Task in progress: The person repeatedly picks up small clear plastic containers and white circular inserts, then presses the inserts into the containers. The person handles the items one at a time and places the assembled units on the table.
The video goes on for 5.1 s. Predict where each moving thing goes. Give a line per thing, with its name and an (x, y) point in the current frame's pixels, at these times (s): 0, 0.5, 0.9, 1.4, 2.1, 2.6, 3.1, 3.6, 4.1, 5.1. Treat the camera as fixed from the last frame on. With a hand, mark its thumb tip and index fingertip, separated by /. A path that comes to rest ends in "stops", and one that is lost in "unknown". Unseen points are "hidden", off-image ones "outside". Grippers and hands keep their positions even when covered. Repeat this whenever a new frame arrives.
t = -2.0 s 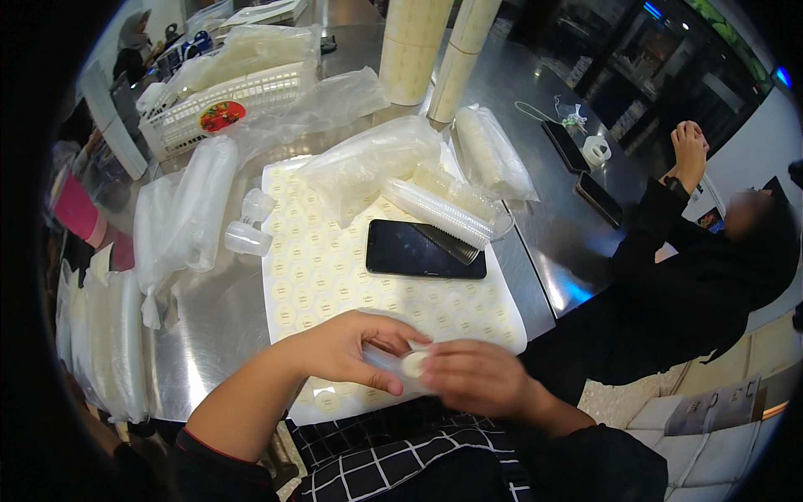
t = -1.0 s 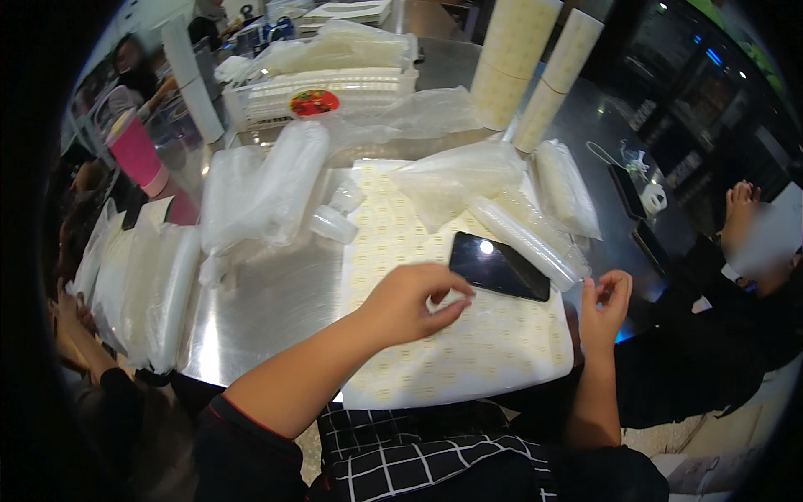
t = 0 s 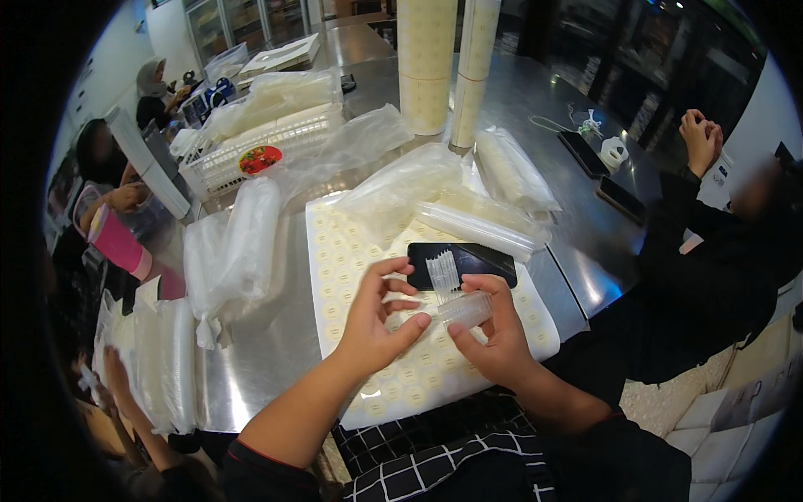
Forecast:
short stack of clear lidded cups: (457, 299) (445, 314) (457, 313) (463, 285) (456, 320) (409, 297) (358, 272) (365, 281) (374, 330) (390, 332)
round white sticker insert: hidden hidden hidden hidden hidden hidden hidden hidden (455, 369) (426, 364)
left hand: (435, 329)/(418, 271) (434, 325)/(438, 310) (443, 322)/(445, 307) (462, 322)/(454, 283) (468, 342)/(476, 323) (431, 299)/(444, 282) (355, 244)/(367, 242) (349, 260)/(370, 255) (377, 372)/(399, 330) (405, 380)/(426, 342)
right hand: (447, 329)/(463, 275) (430, 348)/(452, 286) (441, 347)/(464, 285) (478, 313)/(487, 262) (469, 337)/(480, 277) (463, 354)/(459, 318) (430, 418)/(423, 401) (432, 406)/(430, 403) (459, 380)/(454, 369) (452, 420)/(425, 374)

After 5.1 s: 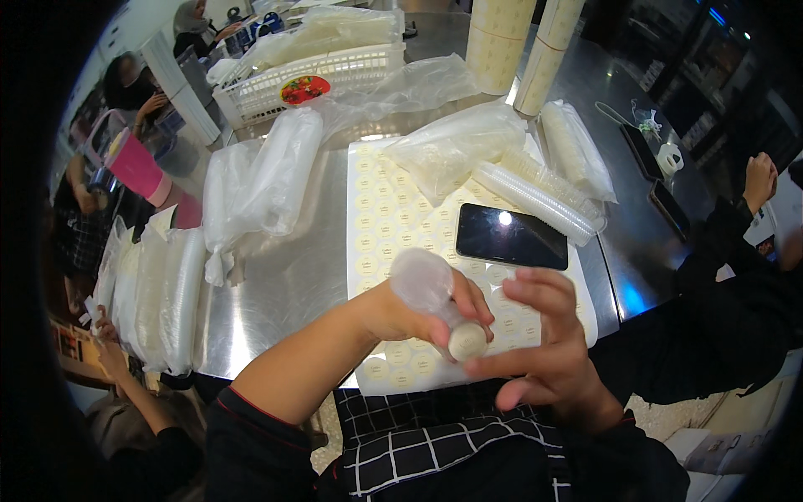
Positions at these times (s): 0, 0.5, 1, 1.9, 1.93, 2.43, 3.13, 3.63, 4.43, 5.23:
short stack of clear lidded cups: (434, 299) (460, 303) (445, 248) (439, 255) (440, 259) (456, 318) (445, 300) (465, 313) (452, 328) (457, 341)
round white sticker insert: (468, 341) (482, 338) (485, 260) (482, 276) (481, 281) hidden hidden hidden hidden hidden
round white sticker insert: hidden hidden hidden (468, 387) (536, 375) (505, 347) (479, 329) (474, 341) (468, 356) (475, 366)
left hand: (442, 357)/(471, 316) (475, 346)/(496, 299) (473, 262)/(474, 242) (466, 287)/(477, 253) (465, 294)/(476, 258) (461, 367)/(487, 313) (459, 355)/(479, 306) (469, 360)/(484, 324) (451, 368)/(471, 336) (455, 381)/(479, 347)
right hand: (484, 409)/(467, 354) (487, 369)/(491, 326) (409, 398)/(407, 382) (487, 380)/(493, 360) (540, 372)/(549, 343) (511, 362)/(507, 353) (482, 365)/(473, 320) (464, 369)/(463, 304) (573, 355)/(574, 331) (584, 343)/(584, 339)

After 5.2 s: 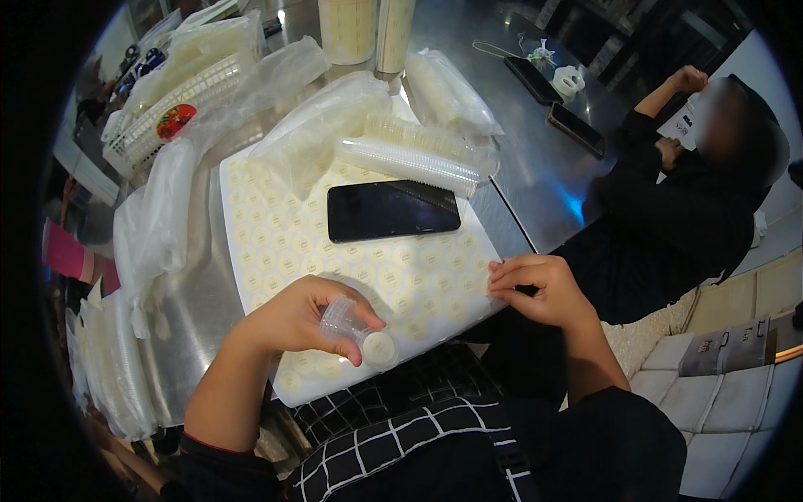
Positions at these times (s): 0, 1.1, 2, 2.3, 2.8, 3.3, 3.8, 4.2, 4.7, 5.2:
short stack of clear lidded cups: (350, 326) (347, 331) (327, 325) (342, 326) (349, 314) (349, 316) (366, 331) (369, 333) (365, 332) (371, 345)
round white sticker insert: (492, 287) (382, 339) (367, 350) (375, 347) (379, 331) (376, 334) (396, 346) (396, 347) (395, 343) hidden
round white sticker insert: hidden hidden hidden hidden hidden hidden hidden (463, 307) (466, 303) (401, 354)
left hand: (361, 369)/(376, 327) (366, 373)/(381, 317) (355, 361)/(363, 325) (356, 369)/(365, 327) (362, 362)/(377, 313) (361, 360)/(374, 315) (376, 375)/(392, 327) (376, 379)/(394, 329) (374, 375)/(390, 326) (378, 383)/(395, 333)
right hand: (504, 291)/(502, 287) (406, 358)/(382, 345) (363, 401)/(314, 338) (363, 380)/(323, 319) (451, 310)/(442, 294) (463, 323)/(463, 312) (468, 312)/(466, 306) (464, 321)/(468, 307) (472, 309)/(473, 304) (420, 366)/(405, 361)

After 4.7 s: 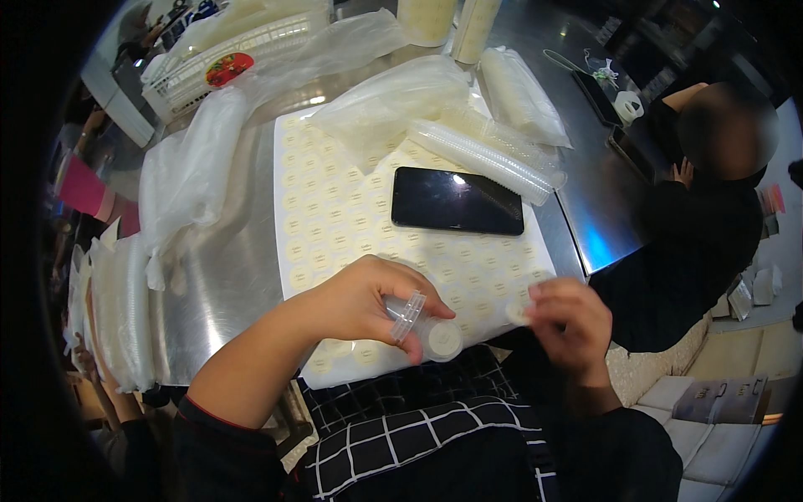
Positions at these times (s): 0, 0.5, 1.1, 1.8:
short stack of clear lidded cups: (415, 323) (420, 338) (413, 319) (404, 300)
round white sticker insert: (519, 309) (450, 351) (443, 338) (432, 321)
left hand: (417, 369)/(442, 320) (420, 377)/(448, 328) (420, 368)/(442, 318) (408, 358)/(434, 299)
right hand: (523, 316)/(528, 311) (466, 366)/(455, 359) (468, 419)/(439, 365) (469, 354)/(470, 329)

